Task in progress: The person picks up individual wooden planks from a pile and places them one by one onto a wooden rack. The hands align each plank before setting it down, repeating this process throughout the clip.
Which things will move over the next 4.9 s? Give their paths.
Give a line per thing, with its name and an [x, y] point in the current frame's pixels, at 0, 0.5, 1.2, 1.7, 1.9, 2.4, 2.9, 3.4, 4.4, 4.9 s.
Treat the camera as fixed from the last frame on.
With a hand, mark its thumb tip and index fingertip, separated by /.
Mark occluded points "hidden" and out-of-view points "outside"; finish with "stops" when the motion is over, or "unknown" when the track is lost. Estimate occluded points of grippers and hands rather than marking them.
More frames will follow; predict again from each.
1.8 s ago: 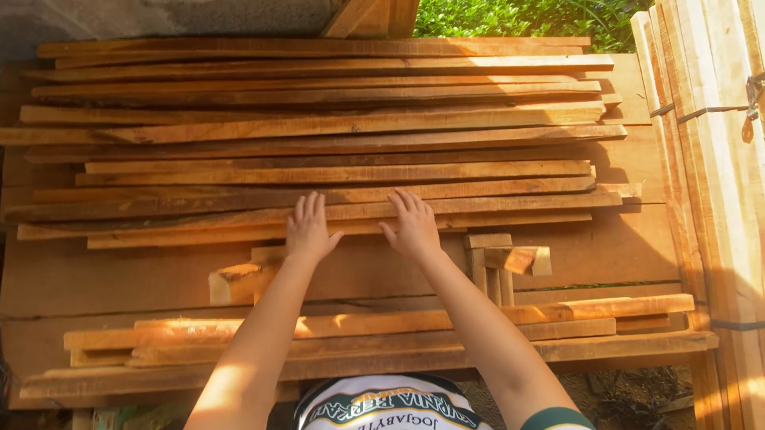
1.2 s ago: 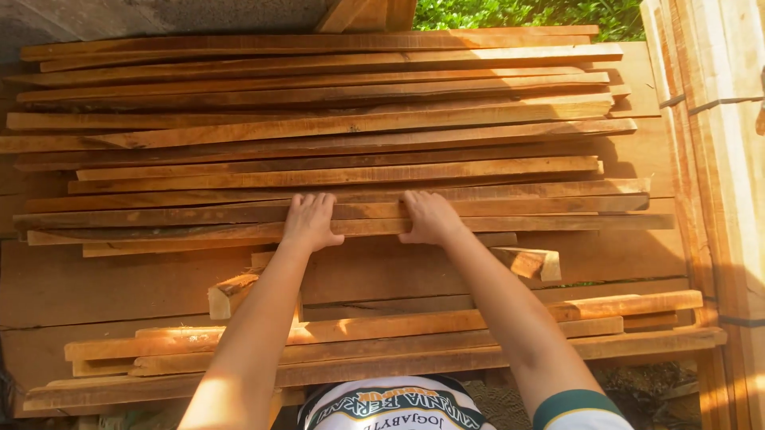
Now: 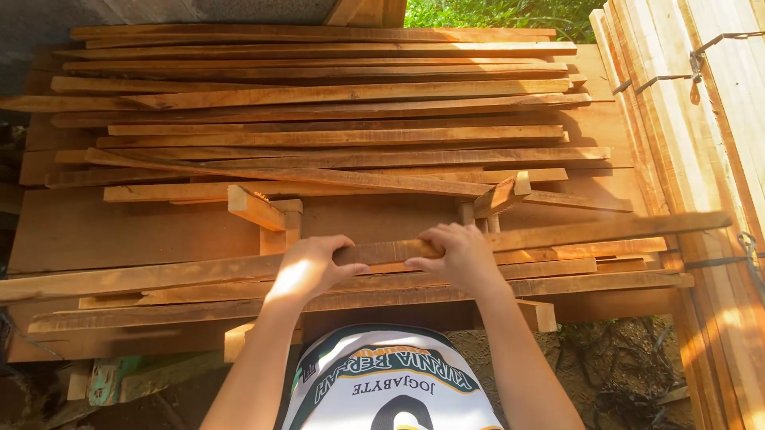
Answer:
long brown wooden plank: [377, 252] [357, 282] stops
left hand: [365, 272]/[352, 251] [357, 294]/[350, 277] [367, 304]/[347, 262] [365, 307]/[350, 261] [364, 309]/[349, 262] [362, 310]/[347, 262] [360, 310]/[347, 262] [359, 311]/[346, 263] [362, 309]/[347, 261] [369, 310]/[367, 270]
right hand: [409, 264]/[419, 242] [393, 293]/[397, 272] [387, 291]/[399, 276] [386, 291]/[402, 275] [390, 293]/[401, 275] [386, 291]/[389, 273] [379, 290]/[387, 275] [378, 294]/[384, 282] [379, 293]/[381, 275] [374, 256]/[382, 258]

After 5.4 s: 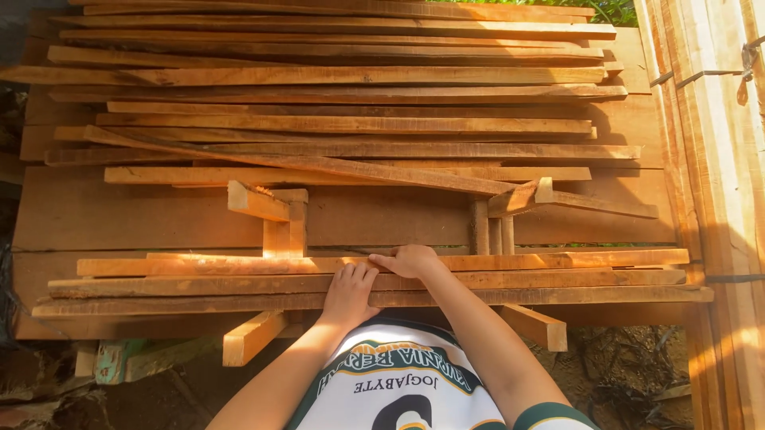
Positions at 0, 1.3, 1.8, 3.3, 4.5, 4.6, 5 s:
tapered wooden plank with bark edge: [373, 172] [377, 144] [377, 259] [356, 270] [368, 271] stops
left hand: [372, 311]/[374, 274] [342, 152]/[325, 130] [352, 278]/[339, 253] [366, 298]/[344, 263] stops
right hand: [371, 257]/[392, 261] [411, 157]/[410, 125] [419, 278]/[415, 250] [395, 273]/[405, 262] stops

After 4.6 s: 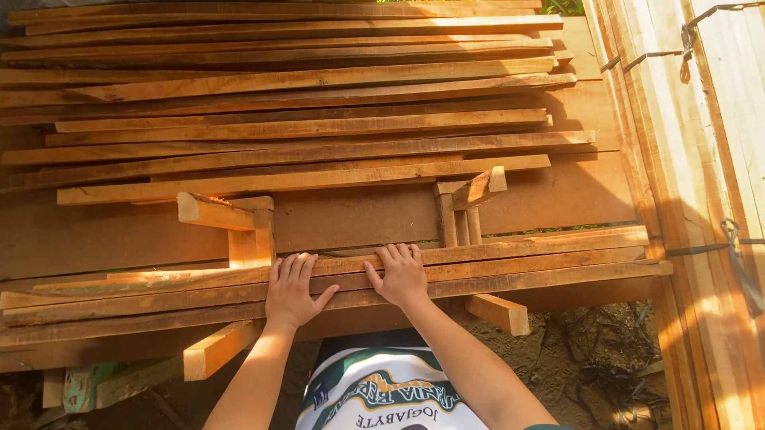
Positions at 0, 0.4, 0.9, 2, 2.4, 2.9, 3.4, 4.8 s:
left hand: [336, 290]/[315, 257] [335, 287]/[315, 258] [339, 277]/[323, 263] [343, 294]/[329, 267] [340, 296]/[326, 266] [340, 291]/[327, 262] [341, 292]/[327, 263] [344, 312]/[338, 256]
right hand: [367, 263]/[377, 252] [368, 265]/[375, 250] [369, 268]/[375, 255] [361, 277]/[357, 256] [352, 274]/[355, 259] [348, 273]/[355, 258] [345, 280]/[354, 269] [340, 248]/[370, 258]

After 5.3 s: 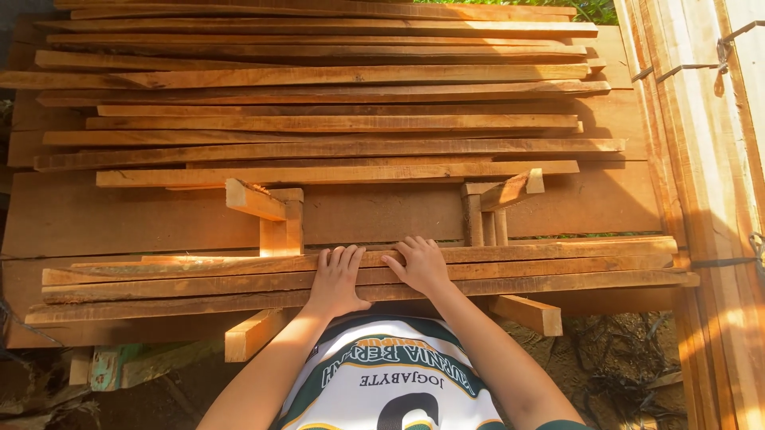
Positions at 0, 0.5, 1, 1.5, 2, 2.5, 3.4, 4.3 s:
tapered wooden plank with bark edge: [365, 259] [364, 258] [360, 247] [365, 235] stops
dark rough-sawn wooden plank: [371, 293] [371, 293] [371, 293] [371, 293] [369, 296] [368, 297] [359, 255] [362, 261]
left hand: [365, 307]/[362, 250] [372, 312]/[363, 247] [370, 305]/[378, 272] [366, 305]/[367, 286] [351, 306]/[347, 290] [348, 308]/[345, 293] [350, 266]/[351, 247] [368, 288]/[351, 252]
right hand: [385, 259]/[396, 252] [385, 259]/[396, 251] [381, 239]/[395, 239] [387, 232]/[393, 228] [409, 308]/[415, 284] [412, 304]/[413, 289] [410, 262]/[408, 246] [397, 289]/[412, 250]

